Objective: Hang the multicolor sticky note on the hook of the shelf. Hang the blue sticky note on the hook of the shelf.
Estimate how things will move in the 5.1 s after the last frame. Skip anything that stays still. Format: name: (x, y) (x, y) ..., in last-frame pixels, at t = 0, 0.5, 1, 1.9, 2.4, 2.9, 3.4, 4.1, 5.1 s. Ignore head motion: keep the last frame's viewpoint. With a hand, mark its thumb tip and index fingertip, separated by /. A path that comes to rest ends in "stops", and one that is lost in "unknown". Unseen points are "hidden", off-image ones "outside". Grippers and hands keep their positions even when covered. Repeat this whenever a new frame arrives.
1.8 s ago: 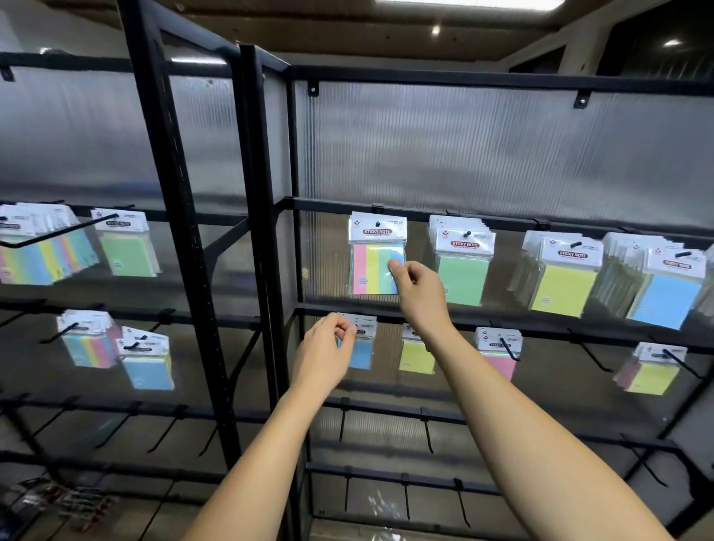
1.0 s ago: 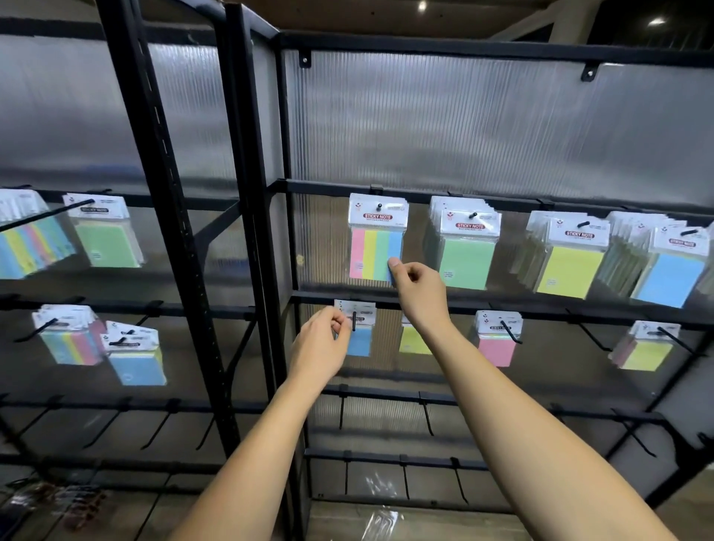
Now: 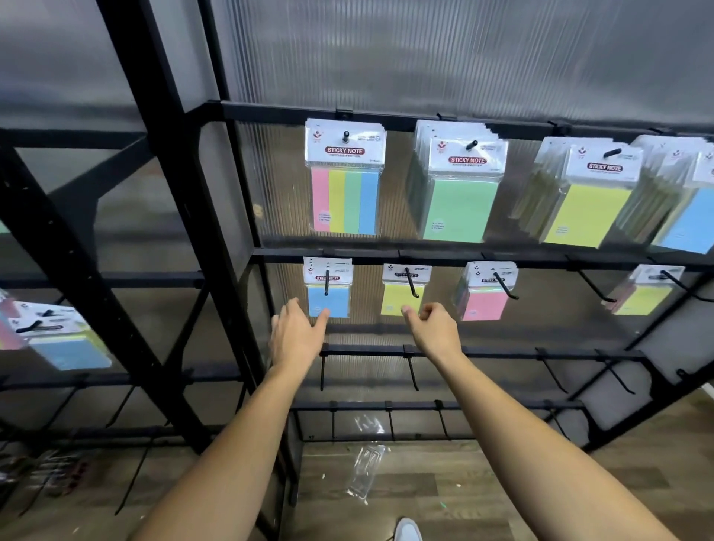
blue sticky note pack: (328, 290) (331, 287) (331, 303) (437, 342) (527, 279) (530, 267) (520, 278) (619, 279) outside
yellow sticky note pack: (403, 291) (402, 286) (405, 297) (501, 337) (616, 240) (625, 198) (595, 202) (587, 201) (587, 201)
left hand: (325, 307)/(294, 298) (335, 294)/(309, 302) (320, 307)/(310, 326) (412, 334)/(404, 363) (488, 277)/(490, 306) (495, 267)/(495, 296) (490, 277)/(492, 303) (588, 277)/(588, 303) (679, 282)/(678, 288)
right hand: (406, 304)/(423, 311) (400, 291)/(415, 301) (416, 301)/(417, 320) (524, 337)/(516, 363) (644, 242)/(617, 268) (656, 199)/(651, 234) (626, 223)/(609, 252) (642, 294)/(631, 320) outside

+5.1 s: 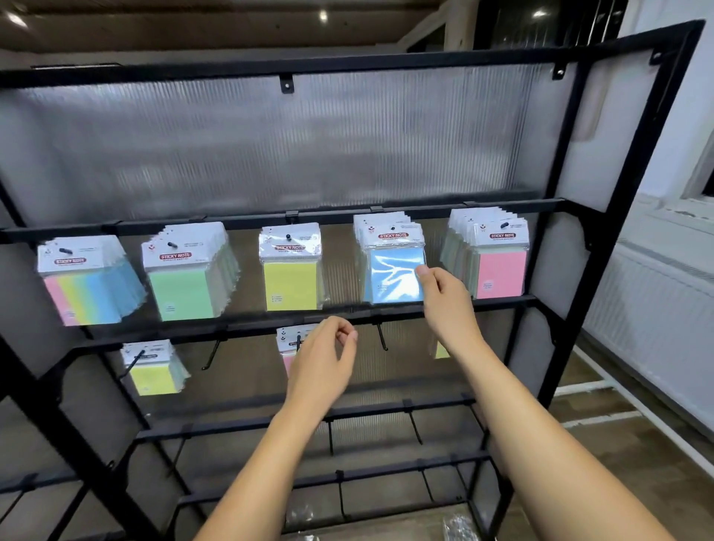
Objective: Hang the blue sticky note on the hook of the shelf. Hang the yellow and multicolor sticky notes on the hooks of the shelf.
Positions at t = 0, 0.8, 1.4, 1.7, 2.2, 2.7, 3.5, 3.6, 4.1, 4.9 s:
yellow sticky note pack: (442, 349) (442, 349) (442, 349) (442, 349) (457, 336) (470, 349) (509, 364) (510, 365) (517, 374) (413, 387)
multicolor sticky note pack: hidden hidden hidden hidden hidden (446, 323) (455, 330) (457, 329) (478, 355) (368, 380)
left hand: (353, 332)/(356, 337) (379, 359)/(381, 363) (421, 361)/(418, 364) (423, 356)/(420, 361) (422, 360)/(420, 364) (429, 360)/(421, 363) (453, 340)/(433, 343) (451, 342)/(437, 347) (463, 363)/(457, 376) (348, 392)/(342, 412)
right hand: (422, 266)/(428, 296) (431, 351)/(427, 367) (461, 353)/(476, 357) (443, 350)/(476, 339) (464, 341)/(478, 349) (482, 353)/(494, 366) (527, 369)/(534, 384) (527, 370)/(536, 385) (534, 378)/(542, 393) (432, 389)/(441, 402)

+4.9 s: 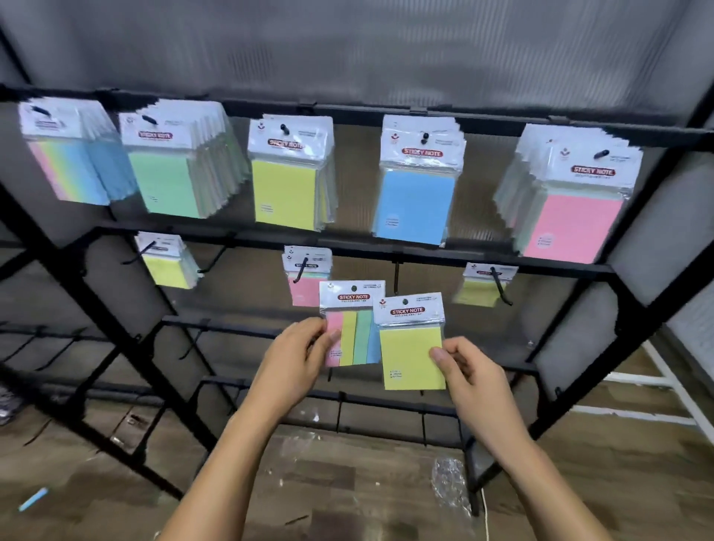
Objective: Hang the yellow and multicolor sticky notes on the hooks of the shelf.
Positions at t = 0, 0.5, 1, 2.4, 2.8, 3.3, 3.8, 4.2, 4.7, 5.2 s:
yellow sticky note pack: (411, 345) (285, 275) (268, 178) (284, 180) stops
multicolor sticky note pack: (353, 326) (218, 271) (206, 254) (188, 266) (152, 260) (79, 212) (41, 153) (49, 156) (55, 156) (55, 156)
left hand: (334, 332)/(320, 351) (213, 276)/(201, 297) (201, 258)/(202, 275) (181, 268)/(175, 287) (139, 264)/(133, 284) (47, 237)/(61, 251) (45, 224)/(45, 233) (54, 235)/(58, 242) (114, 280)/(114, 286) (168, 282)/(160, 279)
right hand: (432, 352)/(439, 369) (306, 282)/(308, 300) (288, 183)/(285, 205) (292, 233)/(296, 244) (209, 263)/(210, 283) (103, 217)/(112, 233) (55, 155)/(73, 174) (69, 163)/(80, 191) (122, 237)/(119, 246) (243, 294)/(257, 302)

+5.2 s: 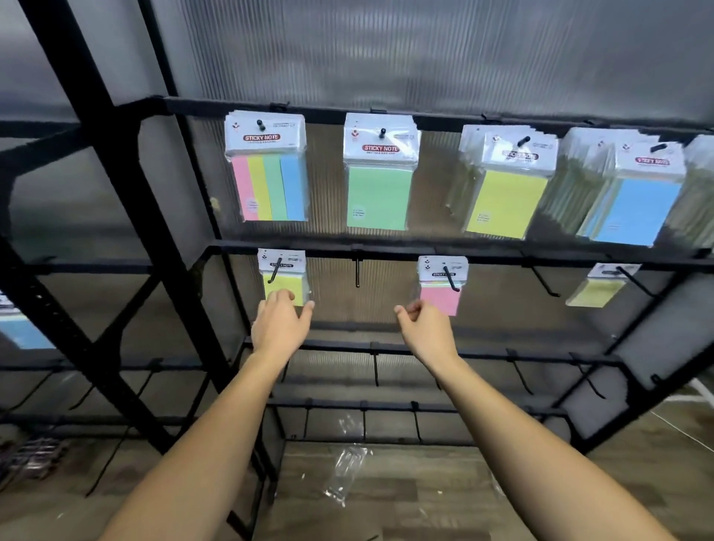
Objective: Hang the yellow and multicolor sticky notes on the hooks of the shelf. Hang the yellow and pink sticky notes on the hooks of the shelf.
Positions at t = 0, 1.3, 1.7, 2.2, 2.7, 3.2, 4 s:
yellow sticky note pack: (283, 279) (296, 283) (292, 300) (359, 333) (580, 318) outside outside
pink sticky note pack: (441, 288) (431, 294) (439, 307) (462, 327) (635, 324) outside outside
left hand: (309, 299)/(290, 297) (291, 290)/(284, 308) (282, 305)/(283, 333) (339, 337)/(332, 365) (525, 320)/(509, 346) (668, 300)/(646, 328) (707, 269)/(689, 296)
right hand: (398, 306)/(406, 313) (443, 296)/(448, 313) (454, 306)/(455, 329) (477, 325)/(483, 351) (647, 323)/(652, 354) outside outside

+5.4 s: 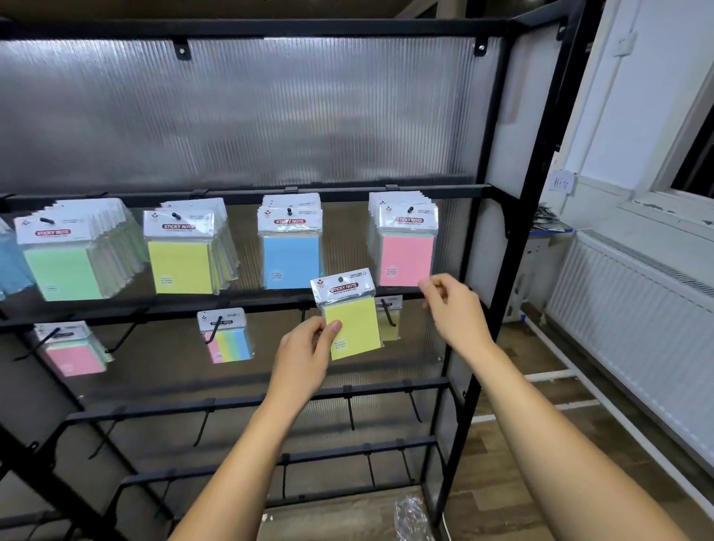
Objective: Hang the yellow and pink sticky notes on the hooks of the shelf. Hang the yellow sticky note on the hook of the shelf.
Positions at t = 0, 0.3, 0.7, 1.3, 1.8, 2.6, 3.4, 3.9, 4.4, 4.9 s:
yellow sticky note pack: (349, 316) (303, 336) (208, 330) (166, 258) (171, 253) (183, 249) stops
yellow sticky note pack: (388, 319) (388, 319) (388, 319) (388, 319) (388, 319) (388, 319) (388, 319) (377, 324) (388, 342) (345, 360)
left hand: (336, 322)/(332, 347) (288, 343)/(273, 371) (189, 336)/(177, 365) (152, 326)/(156, 341) (158, 328)/(163, 346) (240, 346)/(238, 352) (356, 342)/(350, 345) (356, 347)/(352, 351) (355, 371)/(351, 376) (306, 377)/(302, 386)
right hand: (421, 281)/(422, 297) (354, 334)/(351, 356) (221, 329)/(236, 355) (182, 257)/(193, 292) (185, 250)/(201, 286) (273, 328)/(271, 347) (387, 328)/(402, 331) (385, 329)/(391, 336) (401, 348)/(403, 355) (362, 370)/(362, 372)

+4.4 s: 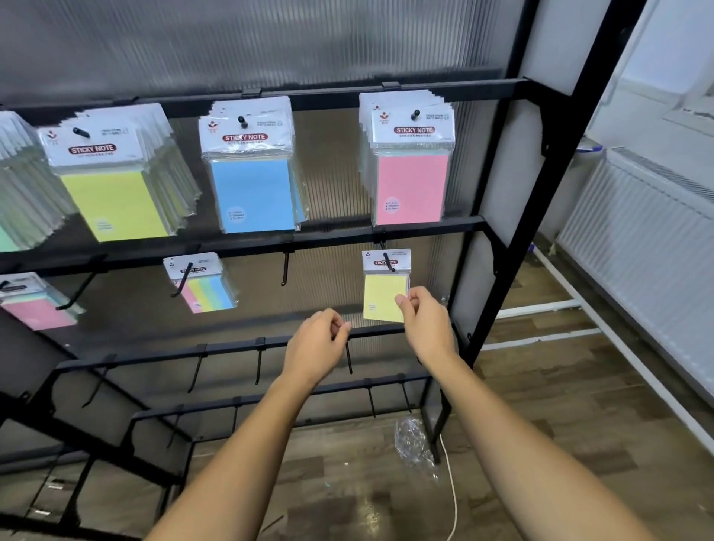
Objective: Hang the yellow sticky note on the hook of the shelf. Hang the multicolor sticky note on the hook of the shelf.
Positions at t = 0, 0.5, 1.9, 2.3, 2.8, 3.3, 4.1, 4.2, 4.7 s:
yellow sticky note pack: (386, 288) (332, 313) (197, 350) (175, 364) (91, 230) (92, 192) (100, 185) stops
multicolor sticky note pack: (201, 284) (201, 284) (165, 329) (121, 375) (23, 312) (11, 298) (14, 297) stops
left hand: (348, 322)/(343, 326) (293, 330)/(290, 338) (160, 334)/(151, 358) (118, 377)/(102, 410) (9, 317)/(7, 358) outside/(11, 338) (5, 305)/(13, 335) stops
right hand: (401, 295)/(403, 302) (353, 325)/(354, 326) (219, 359)/(219, 366) (203, 371)/(202, 377) (123, 241)/(124, 253) (109, 200)/(131, 222) (123, 186)/(128, 200) (120, 184)/(122, 197) (120, 186)/(129, 201)

